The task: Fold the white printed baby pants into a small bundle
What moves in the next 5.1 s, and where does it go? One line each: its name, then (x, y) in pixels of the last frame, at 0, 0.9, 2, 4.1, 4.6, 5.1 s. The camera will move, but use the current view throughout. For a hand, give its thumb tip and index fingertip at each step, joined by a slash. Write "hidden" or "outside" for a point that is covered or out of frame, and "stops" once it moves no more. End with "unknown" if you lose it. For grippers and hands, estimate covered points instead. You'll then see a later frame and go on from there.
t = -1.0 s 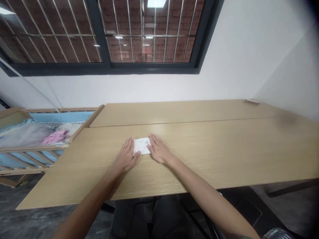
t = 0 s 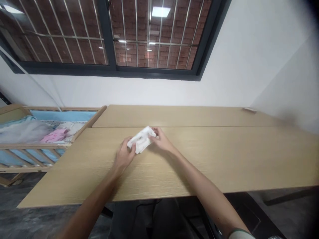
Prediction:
white printed baby pants: hidden hidden hidden (61, 237) (30, 230) (127, 158)
left hand: (134, 144)/(133, 138) (146, 158)/(149, 151) (142, 153)/(145, 146) unknown
right hand: (149, 136)/(150, 130) (140, 142)/(135, 135) (146, 130)/(146, 125) outside/(71, 224) (90, 185)/(74, 179) (160, 119)/(156, 114)

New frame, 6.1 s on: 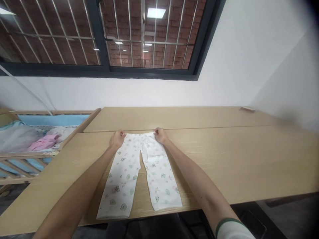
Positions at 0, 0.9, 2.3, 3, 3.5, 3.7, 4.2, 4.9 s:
white printed baby pants: (137, 166) (141, 157) (129, 165) (124, 167) (123, 163) (124, 162) (124, 164) (134, 159)
left hand: (125, 134)/(124, 134) (165, 164)/(159, 165) (118, 192)/(108, 209) (100, 199)/(95, 211) (125, 209)/(125, 201) (128, 209)/(126, 194) (126, 209)/(127, 185) (138, 196)/(142, 182)
right hand: (155, 133)/(154, 132) (155, 130)/(155, 130) (131, 126)/(131, 122) (124, 129)/(126, 128) (98, 206)/(85, 194) (108, 193)/(97, 186) (121, 147)/(117, 141) (135, 132)/(132, 124)

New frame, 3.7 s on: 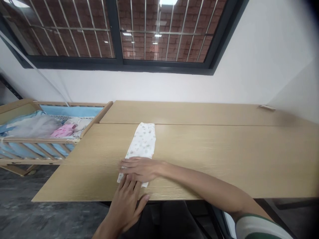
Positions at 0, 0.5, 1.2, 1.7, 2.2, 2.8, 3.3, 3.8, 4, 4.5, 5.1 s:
white printed baby pants: (141, 153) (140, 155) (149, 151) (150, 152) (156, 164) (157, 148) (153, 144) (155, 141) (155, 143) (155, 145) (154, 145)
left hand: (146, 194)/(143, 182) (144, 194)/(145, 173) (155, 184)/(158, 172) (142, 186)/(149, 182) (142, 204)/(154, 205) (149, 135)/(150, 134) (149, 127)/(149, 128) (156, 170)/(153, 164) (156, 170)/(153, 165) (156, 169)/(153, 158) (153, 168)/(152, 158)
right hand: (128, 179)/(117, 172) (136, 140)/(131, 134) (147, 126)/(144, 118) (156, 190)/(152, 177) (169, 201)/(159, 198) (165, 134)/(161, 134) (158, 129)/(157, 130) (144, 157)/(135, 148) (142, 161)/(134, 154) (144, 146)/(139, 139) (147, 132)/(143, 126)

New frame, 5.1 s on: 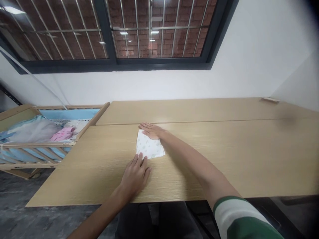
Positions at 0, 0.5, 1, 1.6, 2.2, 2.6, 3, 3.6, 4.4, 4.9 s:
white printed baby pants: (150, 145) (150, 144) (151, 154) (150, 143) (150, 138) (151, 138) (149, 138) (150, 139) (153, 135) (152, 143)
left hand: (149, 167)/(147, 157) (141, 158)/(142, 156) (139, 164)/(141, 164) (139, 141)/(138, 142) (141, 134)/(138, 131) (155, 140)/(152, 129) (150, 140)/(144, 131) (152, 147)/(147, 135) (147, 140)/(144, 131) (150, 147)/(145, 142)
right hand: (142, 131)/(140, 125) (154, 143)/(152, 141) (167, 170)/(157, 165) (158, 139)/(159, 136) (159, 131)/(160, 123) (148, 145)/(146, 132) (153, 139)/(153, 130) (155, 145)/(154, 133) (155, 126)/(158, 118) (150, 130)/(150, 124)

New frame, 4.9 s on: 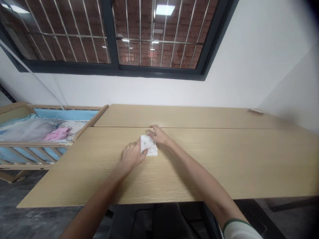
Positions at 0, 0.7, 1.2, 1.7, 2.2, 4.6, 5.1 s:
white printed baby pants: hidden hidden hidden hidden hidden (122, 168) (142, 168)
left hand: (147, 150)/(142, 145) (160, 165)/(154, 155) (159, 164)/(152, 151) (151, 156)/(148, 148) (144, 143)/(139, 146) (79, 134)/(73, 128) (130, 133)/(130, 134)
right hand: (147, 133)/(148, 128) (141, 155)/(133, 149) (143, 141)/(138, 135) (150, 128)/(150, 122) (150, 139)/(151, 136) (151, 132)/(151, 126) (162, 134)/(159, 133)

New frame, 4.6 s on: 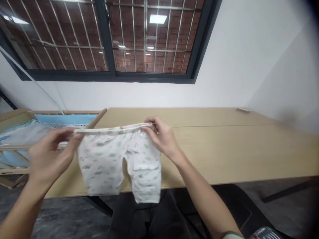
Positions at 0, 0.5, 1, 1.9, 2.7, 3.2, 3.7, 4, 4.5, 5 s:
white printed baby pants: (121, 156) (139, 164) (139, 164) (142, 153) (142, 150) (134, 154) stops
left hand: (87, 130)/(81, 127) (128, 133)/(127, 134) (136, 143)/(134, 137) (175, 166)/(165, 166) (166, 165)/(164, 171) (124, 166)/(121, 176) (117, 175)/(115, 182) (116, 175)/(116, 180) (132, 193)/(132, 184) (131, 192)/(134, 176)
right hand: (143, 127)/(143, 123) (156, 133)/(154, 132) (155, 140)/(152, 138) (156, 130)/(157, 128) (152, 124)/(154, 124) (132, 126)/(133, 122) (128, 132)/(129, 128) (125, 128)/(126, 126) (118, 186)/(106, 180) (126, 148)/(121, 143)

